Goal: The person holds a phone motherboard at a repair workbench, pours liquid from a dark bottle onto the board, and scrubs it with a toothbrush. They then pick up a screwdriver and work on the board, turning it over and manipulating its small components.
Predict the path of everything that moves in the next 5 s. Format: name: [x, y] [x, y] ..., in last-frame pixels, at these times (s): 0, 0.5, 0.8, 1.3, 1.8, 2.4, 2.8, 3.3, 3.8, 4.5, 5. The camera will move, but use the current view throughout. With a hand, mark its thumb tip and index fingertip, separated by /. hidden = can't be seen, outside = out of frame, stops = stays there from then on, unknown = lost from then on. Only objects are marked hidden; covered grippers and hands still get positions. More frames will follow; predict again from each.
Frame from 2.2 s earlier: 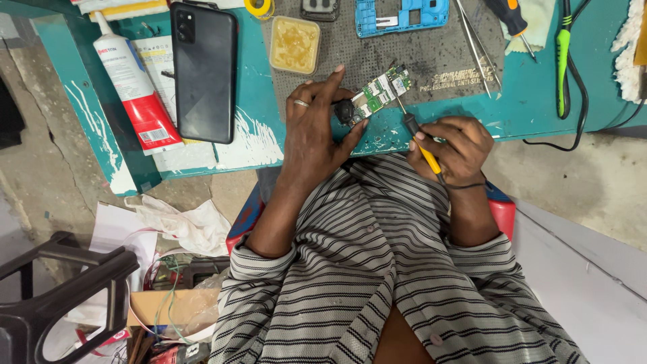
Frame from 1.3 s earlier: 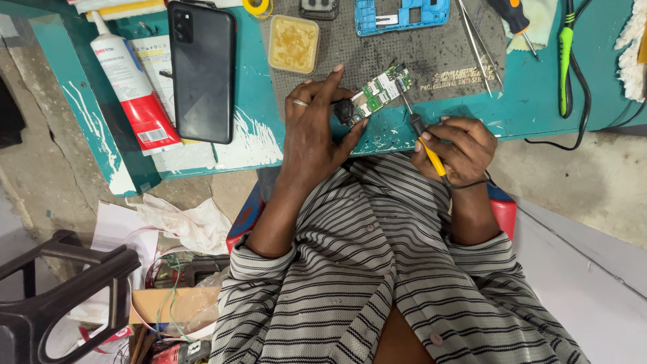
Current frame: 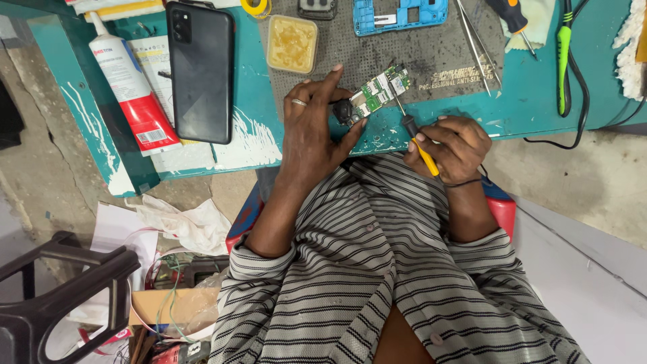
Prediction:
yellow-handled soldering iron: [421, 148] [418, 148] [417, 147] [415, 140] [418, 141] [419, 139] [420, 138] [422, 139] [436, 148] [431, 144] [421, 148]
left hand: [363, 123]/[336, 68] [363, 122]/[356, 106] [364, 123]/[356, 108] [364, 123]/[357, 108] [364, 123]/[357, 109] [364, 122]/[357, 108] [363, 122]/[355, 107] [363, 121]/[354, 107] [364, 119]/[356, 107] [364, 118]/[351, 94] [363, 118]/[346, 88]
right hand: [411, 136]/[418, 139] [410, 134]/[419, 140] [406, 135]/[416, 138] [408, 128]/[413, 131] [407, 128]/[417, 130] [412, 124]/[422, 129] [412, 125]/[419, 127] [411, 125]/[422, 126] [426, 135]/[439, 137] [422, 130]/[436, 138] [413, 137]/[421, 139]

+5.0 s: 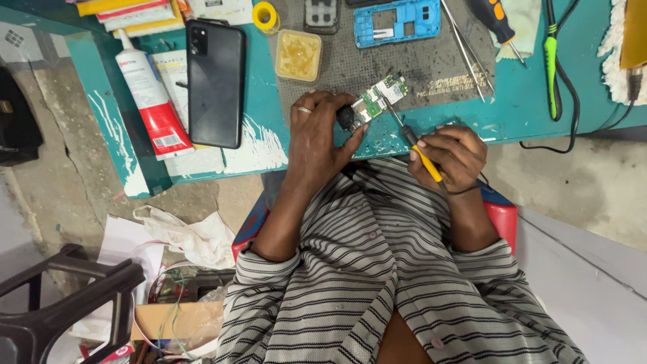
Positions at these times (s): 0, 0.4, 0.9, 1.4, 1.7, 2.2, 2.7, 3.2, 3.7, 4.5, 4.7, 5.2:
yellow-handled soldering iron: [422, 156] [416, 152] [415, 148] [411, 144] [407, 144] [409, 144] [410, 143] [419, 143] stops
left hand: [365, 127]/[348, 99] [366, 126]/[348, 98] [366, 127]/[344, 95] [364, 121]/[345, 88] [363, 122]/[342, 87] [366, 122]/[344, 85] [365, 121]/[343, 83] [370, 122]/[351, 83] stops
right hand: [414, 145]/[421, 147] [408, 142]/[413, 143] [409, 140]/[414, 142] [403, 136]/[408, 131] [399, 138]/[404, 133] [401, 139]/[404, 135] [402, 138]/[405, 136] [410, 138]/[413, 136] [413, 141]/[414, 140] [412, 143]/[414, 142] [410, 143]/[413, 142] [407, 142]/[410, 139]

